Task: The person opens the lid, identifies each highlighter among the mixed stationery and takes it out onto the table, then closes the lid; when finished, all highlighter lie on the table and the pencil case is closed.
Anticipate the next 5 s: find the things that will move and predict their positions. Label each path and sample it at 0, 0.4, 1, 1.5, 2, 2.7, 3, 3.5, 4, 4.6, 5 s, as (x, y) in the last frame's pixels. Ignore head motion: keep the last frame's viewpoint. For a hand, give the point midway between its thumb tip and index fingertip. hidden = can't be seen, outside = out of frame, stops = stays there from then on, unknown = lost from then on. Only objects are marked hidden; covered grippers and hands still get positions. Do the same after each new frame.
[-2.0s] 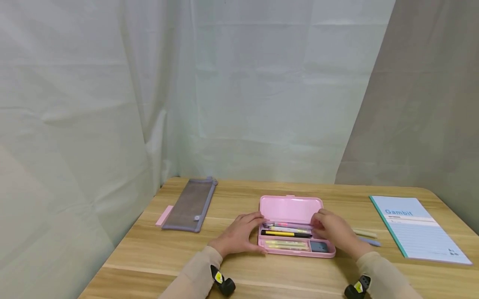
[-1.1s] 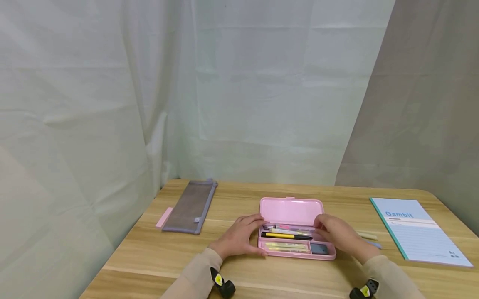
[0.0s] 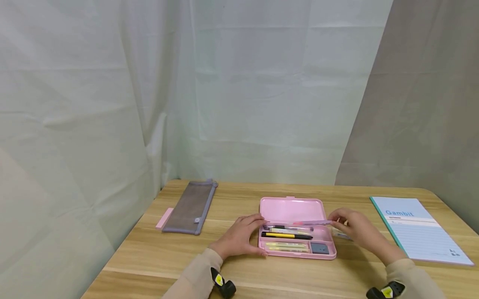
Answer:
pink and purple highlighter: (314, 223) (323, 219) (339, 216) (348, 218) (353, 221) (352, 225) stops
right hand: (321, 224) (332, 221) (349, 219) (359, 220) (365, 223) (364, 230) (363, 230) (362, 223) (352, 213) (329, 215) (315, 224)

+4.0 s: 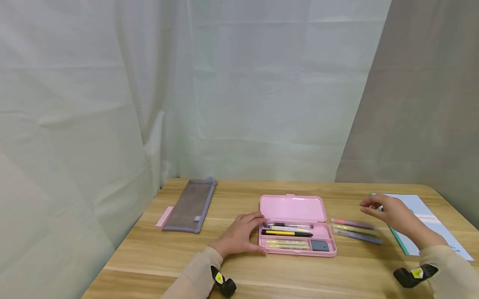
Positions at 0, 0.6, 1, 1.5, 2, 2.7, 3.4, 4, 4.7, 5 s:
white and yellow highlighter: (290, 228) (290, 228) (290, 228) (290, 228) (290, 228) (290, 228) (292, 228) (300, 228) (311, 226) (321, 226)
right hand: (353, 210) (329, 212) (315, 221) (304, 230) (300, 234) (301, 234) (303, 233) (310, 231) (324, 228) (335, 229)

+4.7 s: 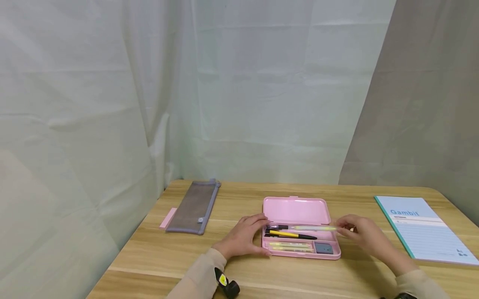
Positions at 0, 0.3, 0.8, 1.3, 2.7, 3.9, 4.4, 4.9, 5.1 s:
white and yellow highlighter: (315, 228) (324, 228) (338, 229) (353, 231) (365, 246) stops
right hand: (328, 230) (339, 231) (353, 233) (368, 234) (380, 252) (380, 252) (373, 233) (349, 226) (338, 226)

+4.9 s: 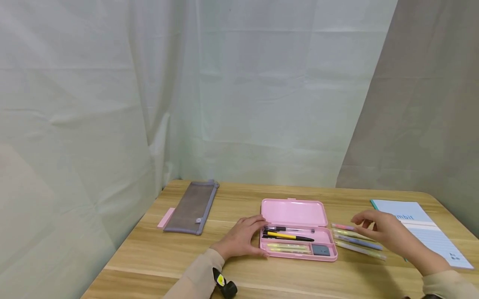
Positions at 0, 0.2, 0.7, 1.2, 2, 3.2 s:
right hand: (346, 228) (336, 228) (313, 238) (300, 248) (297, 252) (295, 256)

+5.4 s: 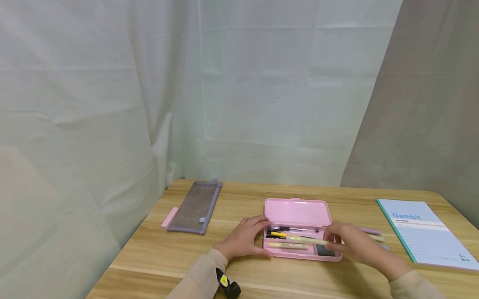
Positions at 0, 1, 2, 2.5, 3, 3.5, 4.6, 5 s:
pale yellow highlighter: (308, 240) (333, 239) (364, 251) (367, 256) (367, 257) (368, 260) (371, 263) (371, 263)
right hand: (317, 247) (344, 247) (378, 262) (381, 265) (378, 266) (377, 267) (378, 260) (363, 248)

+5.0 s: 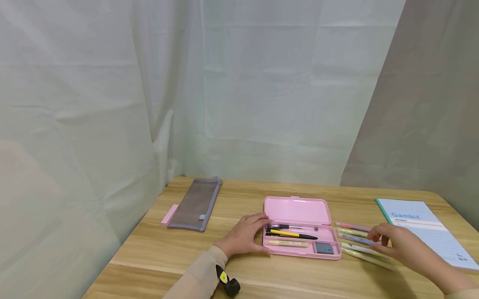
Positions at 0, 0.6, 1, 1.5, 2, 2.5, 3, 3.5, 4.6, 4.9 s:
cream yellow highlighter: (289, 243) (289, 243) (289, 243) (289, 243) (288, 243) (288, 244) (288, 246) (290, 246) (307, 239) (314, 237)
right hand: (362, 246) (333, 237) (313, 241) (297, 246) (293, 247) (293, 249) (293, 248) (293, 246) (316, 241) (325, 242)

